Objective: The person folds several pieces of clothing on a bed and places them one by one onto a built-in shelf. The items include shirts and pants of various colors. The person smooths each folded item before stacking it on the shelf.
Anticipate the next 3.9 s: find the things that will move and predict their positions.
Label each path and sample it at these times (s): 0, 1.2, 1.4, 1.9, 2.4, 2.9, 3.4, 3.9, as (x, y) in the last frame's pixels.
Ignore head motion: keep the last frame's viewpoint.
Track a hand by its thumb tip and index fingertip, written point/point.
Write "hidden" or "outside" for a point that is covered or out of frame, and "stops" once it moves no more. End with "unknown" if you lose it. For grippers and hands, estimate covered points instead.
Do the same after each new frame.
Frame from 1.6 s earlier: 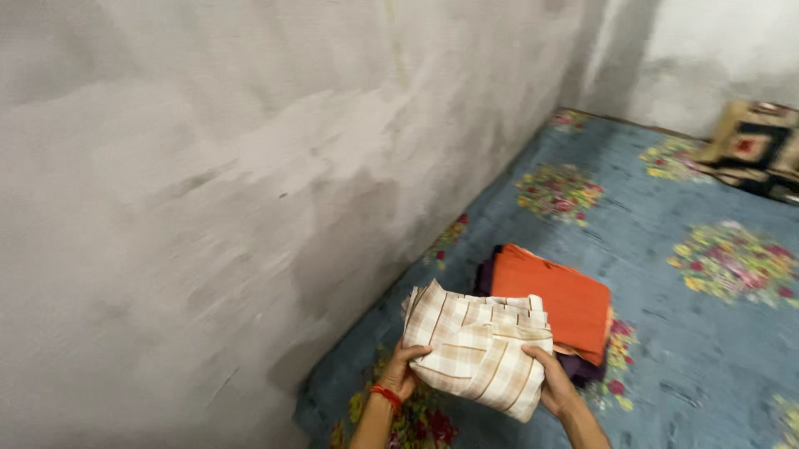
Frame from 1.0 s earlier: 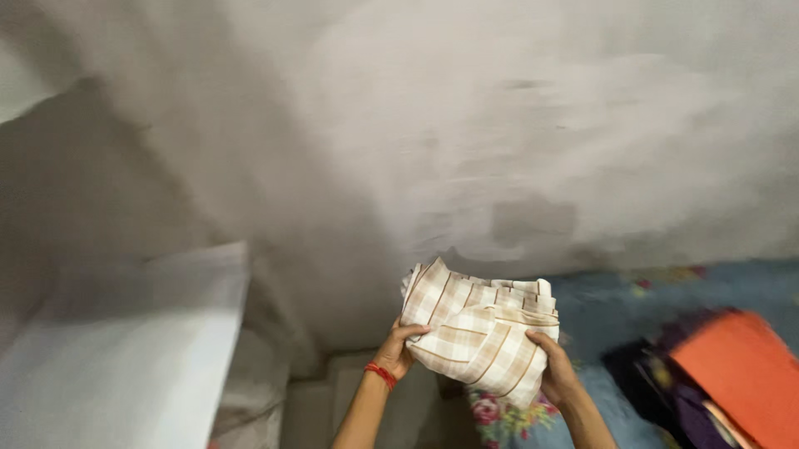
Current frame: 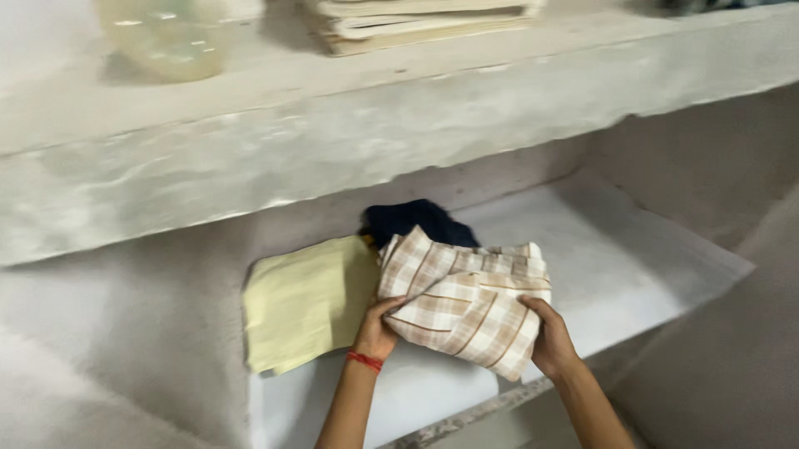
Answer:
beige and white plaid shirt: (464, 299) (308, 293) (308, 293) (308, 293) (308, 293) (308, 293) (308, 293) hidden
left hand: (401, 299)/(396, 273) (294, 304)/(272, 272) (317, 282)/(299, 260) (314, 292)/(295, 274) (314, 292)/(294, 275) (382, 281)/(367, 256) (572, 319)/(558, 287) (759, 447)/(756, 405)
right hand: (528, 297)/(512, 294) (340, 274)/(341, 235) (321, 277)/(334, 239) (320, 280)/(341, 247) (329, 280)/(343, 249) (398, 274)/(404, 244) (586, 319)/(596, 291) outside

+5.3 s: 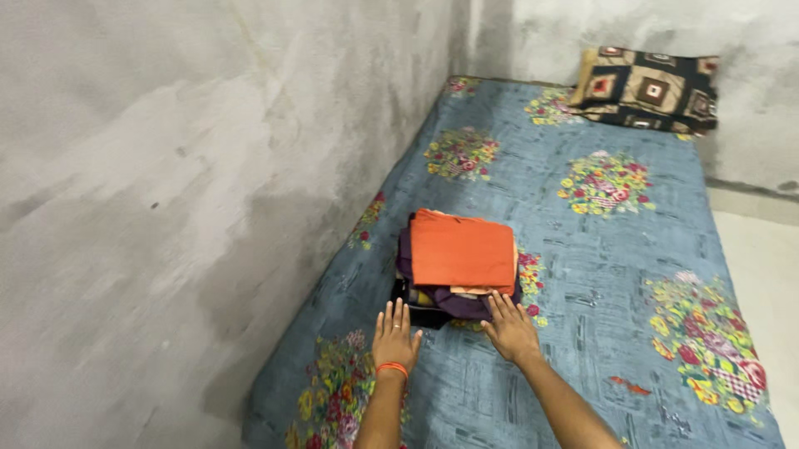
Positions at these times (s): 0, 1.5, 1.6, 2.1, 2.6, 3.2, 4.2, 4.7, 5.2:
red-orange folded garment: (463, 251) (469, 279) (471, 286) (475, 317) (509, 343) outside hidden hidden hidden
left hand: (420, 330)/(403, 303) (424, 271)/(417, 267) (424, 275)/(421, 274) (436, 297)/(437, 298) (468, 319)/(473, 313) (644, 394)/(653, 405) unknown
right hand: (484, 324)/(494, 296) (507, 280)/(501, 286) (509, 287)/(503, 293) (517, 329)/(507, 329) (571, 363)/(547, 353) outside unknown

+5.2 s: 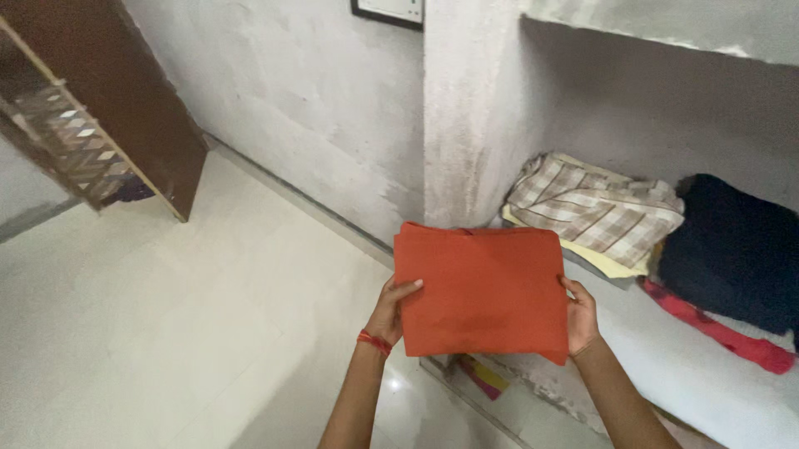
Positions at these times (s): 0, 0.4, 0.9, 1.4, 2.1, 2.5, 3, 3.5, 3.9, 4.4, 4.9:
red-orange folded garment: (482, 291) (561, 264) (621, 220) (595, 218) (587, 219) (587, 219) (587, 219) (587, 219) (587, 219) (587, 219) hidden
left hand: (419, 280)/(425, 264) (516, 243)/(516, 232) (582, 191)/(567, 158) (545, 192)/(558, 169) (593, 182)/(586, 162) (576, 200)/(573, 183) (583, 203)/(582, 188) (684, 260)/(690, 239) outside outside outside
right hand: (565, 279)/(539, 273) (653, 263)/(624, 256) (705, 234)/(679, 222) (665, 217)/(654, 217) (622, 200)/(649, 175) (601, 212)/(627, 195) (608, 219)/(635, 202) (679, 266)/(707, 251) outside outside outside

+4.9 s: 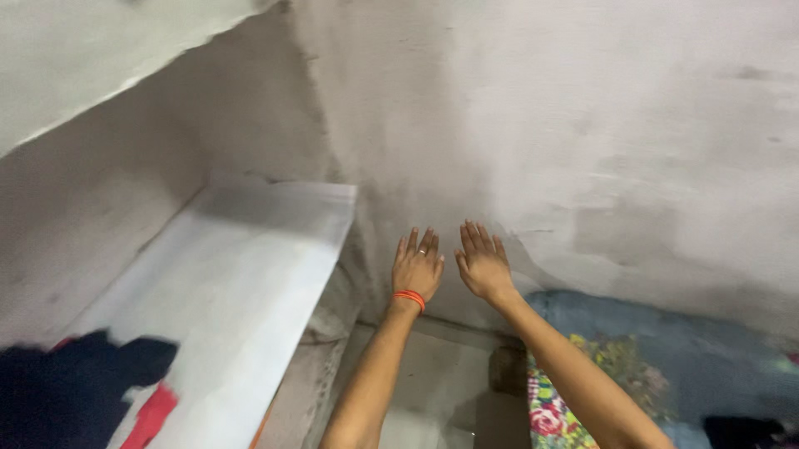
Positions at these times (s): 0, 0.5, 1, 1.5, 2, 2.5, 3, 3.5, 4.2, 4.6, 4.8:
peach buttoned shirt: hidden outside outside outside outside outside outside outside outside outside (764, 362)
left hand: (442, 257)/(434, 233) (587, 271)/(589, 246) (744, 329)/(756, 307) outside outside outside outside outside outside (769, 336)/(786, 324) (704, 311)/(712, 287)
right hand: (458, 253)/(465, 226) (613, 278)/(632, 259) (783, 367)/outside outside outside outside outside outside outside outside outside/(793, 421)

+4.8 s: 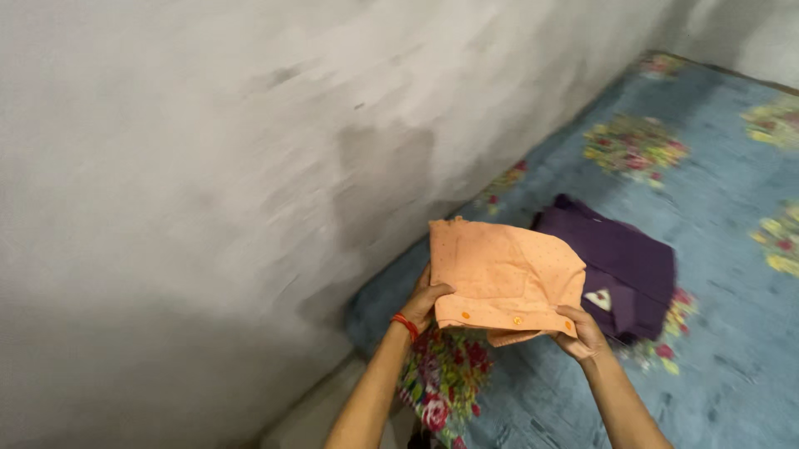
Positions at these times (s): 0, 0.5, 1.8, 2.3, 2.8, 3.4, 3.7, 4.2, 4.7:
peach buttoned shirt: (506, 278) (369, 349) outside outside outside outside outside outside outside
left hand: (453, 287)/(444, 255) (324, 401)/(298, 365) outside outside outside outside outside outside outside
right hand: (557, 304)/(543, 299) (425, 323)/(413, 323) outside outside outside outside outside outside outside

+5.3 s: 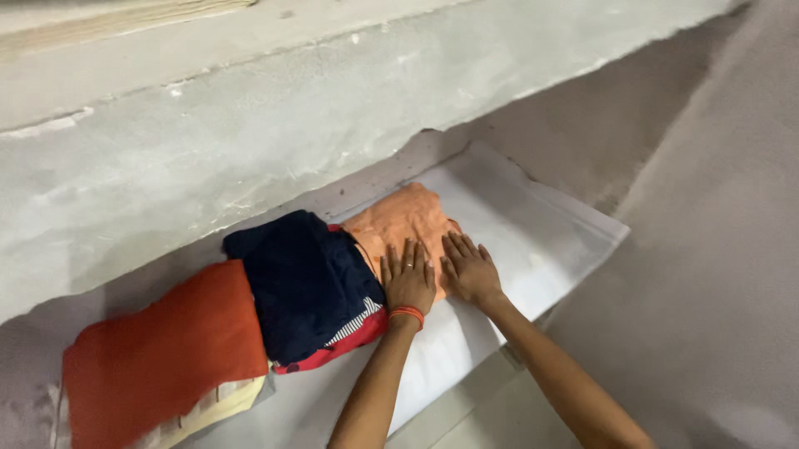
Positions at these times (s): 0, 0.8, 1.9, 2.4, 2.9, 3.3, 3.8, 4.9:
left hand: (430, 264)/(419, 241) outside/(649, 420) outside outside outside outside outside outside
right hand: (445, 260)/(447, 236) outside outside outside outside outside outside outside

